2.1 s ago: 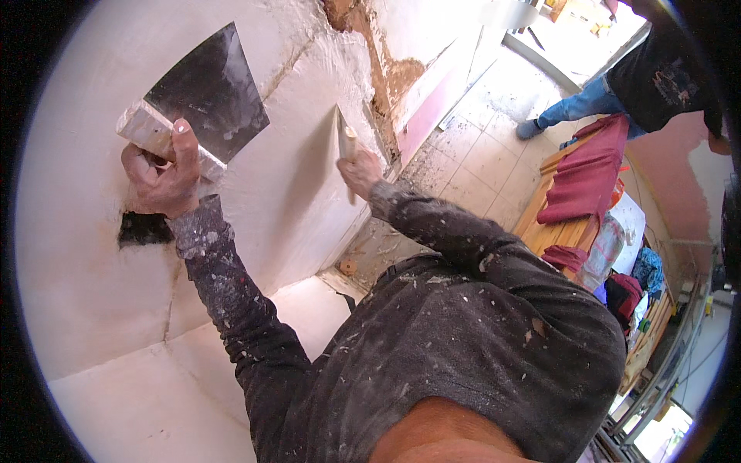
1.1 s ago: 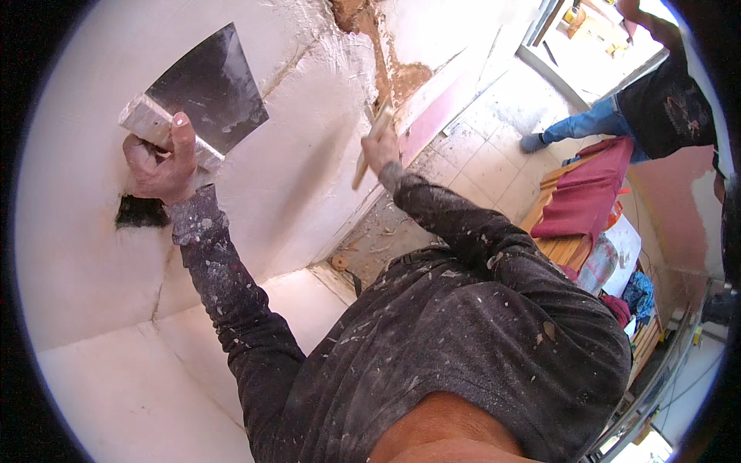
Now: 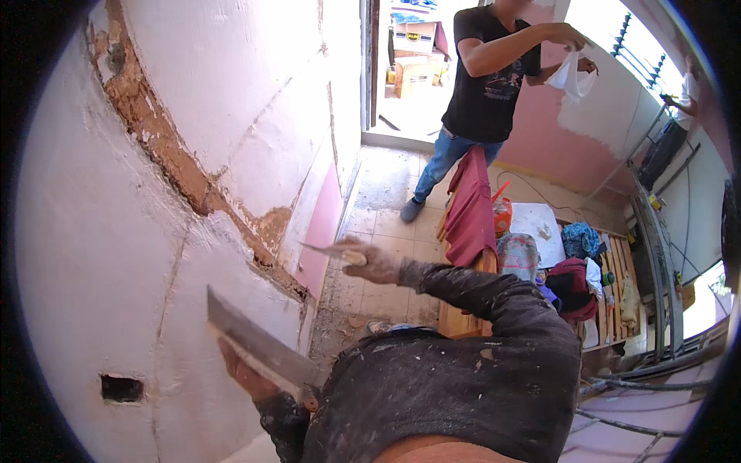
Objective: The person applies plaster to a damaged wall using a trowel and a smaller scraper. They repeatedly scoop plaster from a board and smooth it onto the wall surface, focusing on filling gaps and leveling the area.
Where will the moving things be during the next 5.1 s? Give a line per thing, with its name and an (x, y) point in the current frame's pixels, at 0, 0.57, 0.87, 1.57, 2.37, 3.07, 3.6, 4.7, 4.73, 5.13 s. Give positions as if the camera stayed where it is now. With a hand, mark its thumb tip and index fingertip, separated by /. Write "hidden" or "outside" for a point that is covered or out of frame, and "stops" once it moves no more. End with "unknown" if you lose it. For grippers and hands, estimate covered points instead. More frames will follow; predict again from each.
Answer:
wide steel scraper with wooden handle: (262, 344) (250, 272) (233, 296) (251, 313) (248, 410) (259, 409) (271, 407) (281, 419) (282, 418) (290, 348)
plaster-smeared steel scraper with wooden handle: (336, 252) (315, 267) (365, 228) (315, 298) (243, 302) (209, 252) (225, 237) (223, 263) (218, 269) (349, 314)
left hand: (223, 346)/(232, 324) (245, 293)/(262, 272) (228, 317)/(213, 287) (252, 333)/(247, 322) (256, 417)/(251, 416) (266, 418)/(261, 416) (278, 414)/(279, 420) (274, 427)/(267, 423) (271, 426)/(264, 421) (265, 361)/(268, 351)
right hand: (345, 273)/(329, 249) (340, 303)/(299, 309) (377, 233)/(355, 226) (325, 270)/(312, 273) (236, 304)/(237, 283) (216, 276)/(215, 243) (242, 256)/(213, 253) (222, 272)/(230, 253) (217, 279)/(224, 255) (329, 340)/(300, 316)

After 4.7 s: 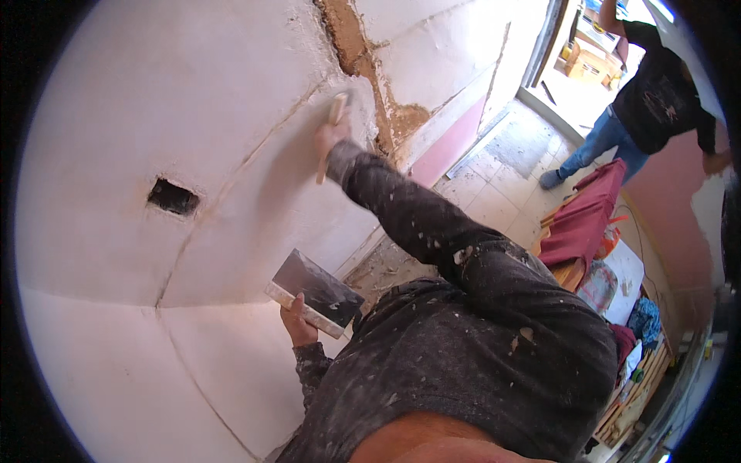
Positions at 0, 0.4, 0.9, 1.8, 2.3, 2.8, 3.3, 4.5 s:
wide steel scraper with wooden handle: (315, 293) (365, 232) (411, 153) (594, 136) (621, 160) (608, 168) (609, 157) (608, 157)
plaster-smeared steel scraper with wooden handle: (333, 130) (448, 222) (481, 195) (621, 232) (645, 280) (627, 289) (618, 287) (620, 289)
left hand: (300, 294)/(297, 288) (334, 231)/(342, 224) (400, 145)/(407, 136) (594, 119)/(598, 130) (632, 144)/(627, 153) (617, 150)/(612, 163) (614, 142)/(613, 156) (614, 144)/(610, 155)
right hand: (328, 137)/(344, 120) (415, 235)/(399, 199) (488, 213)/(485, 189) (627, 244)/(625, 243) (642, 277)/(643, 283) (627, 287)/(627, 288) (619, 284)/(618, 287) (620, 287)/(619, 290)

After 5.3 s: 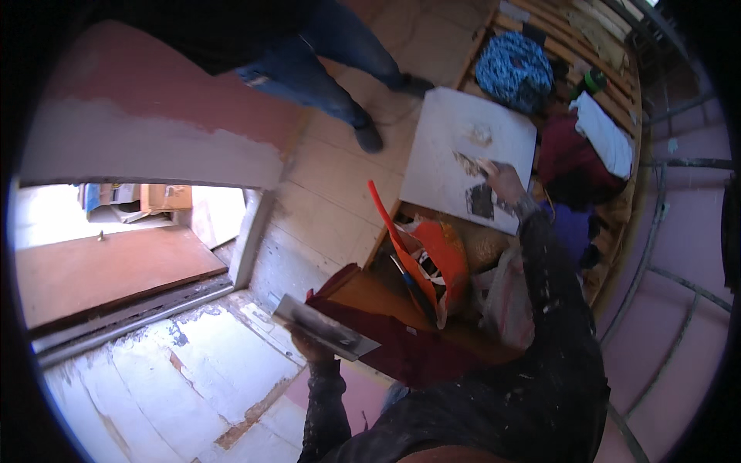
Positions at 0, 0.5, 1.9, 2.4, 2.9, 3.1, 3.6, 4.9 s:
wide steel scraper with wooden handle: (325, 328) (346, 382) outside outside outside outside outside outside
plaster-smeared steel scraper with wooden handle: (477, 169) (485, 377) outside outside outside outside outside outside
left hand: (286, 324)/(307, 298) (313, 385)/(321, 373) outside outside outside outside outside outside
right hand: (490, 176)/(480, 161) (505, 384)/(508, 363) outside outside outside outside outside outside

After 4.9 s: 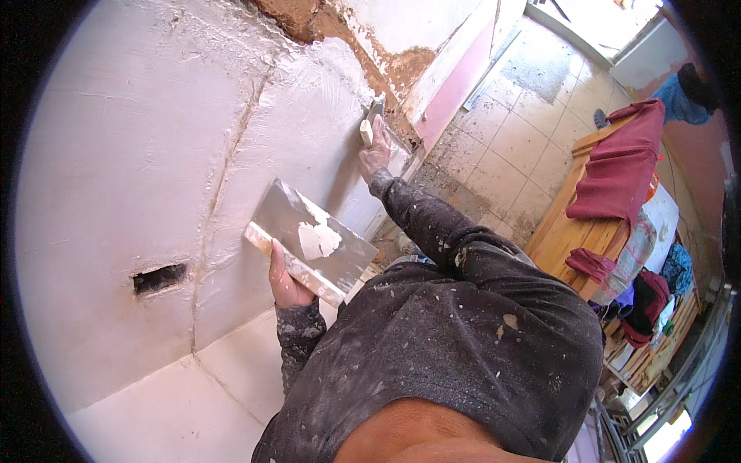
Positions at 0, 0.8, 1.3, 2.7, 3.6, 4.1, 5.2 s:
wide steel scraper with wooden handle: (310, 241) (321, 239) (315, 253) (311, 257) (302, 193) (314, 194) (351, 207)
plaster-smeared steel scraper with wooden handle: (373, 120) (390, 124) (399, 135) (353, 117) (389, 215) (445, 210) (446, 213)
left hand: (272, 241)/(290, 221) (283, 238)/(299, 221) (274, 256)/(291, 235) (278, 260)/(291, 237) (301, 197)/(306, 180) (300, 199)/(304, 183) (335, 199)/(349, 186)
right hand: (371, 147)/(380, 116) (390, 150)/(388, 136) (389, 142)/(389, 121) (348, 124)/(353, 113) (403, 238)/(358, 216) (457, 233)/(434, 201) (446, 239)/(401, 220)

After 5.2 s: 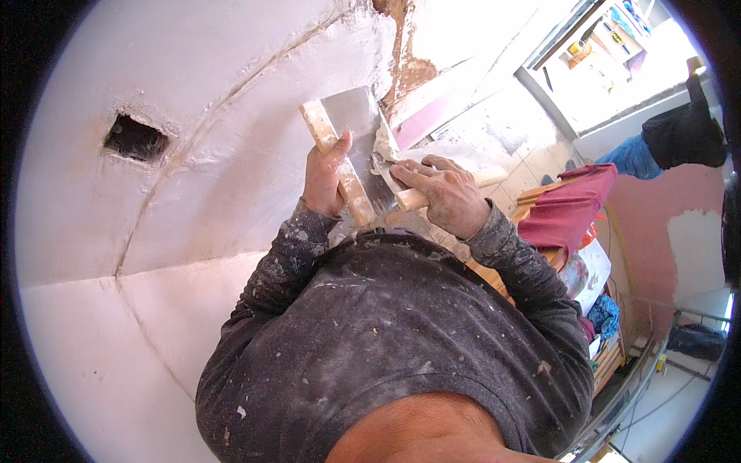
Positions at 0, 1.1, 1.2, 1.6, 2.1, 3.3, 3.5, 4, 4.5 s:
wide steel scraper with wooden handle: (351, 148) (283, 198) (284, 199) (287, 196) (279, 204) (305, 184) (334, 162) (343, 132) (322, 91)
plaster-smeared steel scraper with wooden handle: (438, 174) (369, 117) (356, 131) (376, 111) (364, 128) (376, 122) (405, 139) (444, 150) (424, 177)
left hand: (344, 133)/(353, 131) (258, 188)/(271, 178) (259, 188)/(271, 178) (262, 183)/(277, 175) (253, 195)/(267, 186) (275, 173)/(288, 164) (304, 145)/(325, 143) (323, 122)/(336, 113) (313, 110)/(304, 89)
right hand: (430, 198)/(397, 168) (357, 121)/(368, 109) (342, 143)/(359, 120) (369, 121)/(374, 112) (355, 138)/(361, 125) (374, 133)/(376, 107) (403, 153)/(396, 116) (453, 161)/(434, 130) (435, 190)/(419, 172)

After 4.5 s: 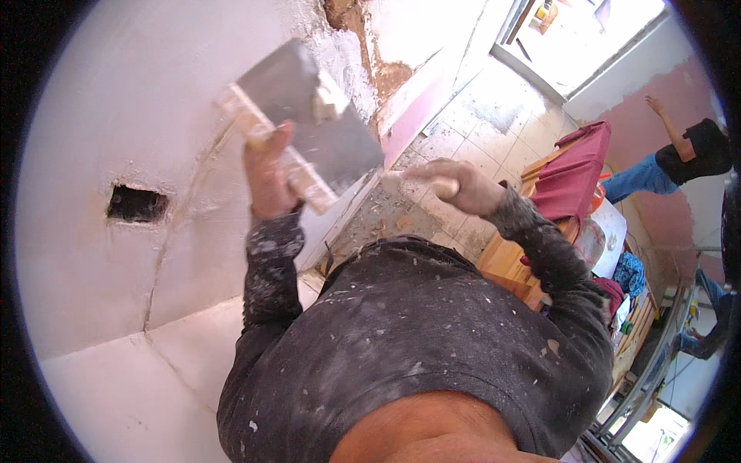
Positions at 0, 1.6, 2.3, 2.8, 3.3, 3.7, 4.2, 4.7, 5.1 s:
wide steel scraper with wooden handle: (301, 122) (276, 222) (273, 229) (275, 226) (286, 227) (283, 227) (281, 234) (313, 221) (372, 168)
plaster-smeared steel scraper with wooden handle: (419, 182) (341, 156) (360, 140) (334, 134) (332, 116) (334, 86) (362, 75) (435, 189) (466, 144)
left hand: (296, 142)/(284, 122) (249, 223)/(251, 200) (249, 237)/(250, 210) (252, 227)/(256, 201) (263, 227)/(271, 203) (253, 230)/(266, 206) (253, 235)/(263, 215) (281, 219)/(294, 204) (345, 162)/(356, 158)
right hand: (433, 192)/(413, 178) (337, 158)/(344, 141) (352, 134)/(353, 133) (353, 103)/(356, 108) (332, 111)/(334, 112) (324, 104)/(343, 90) (347, 98)/(338, 73) (437, 184)/(438, 177) (465, 173)/(466, 148)

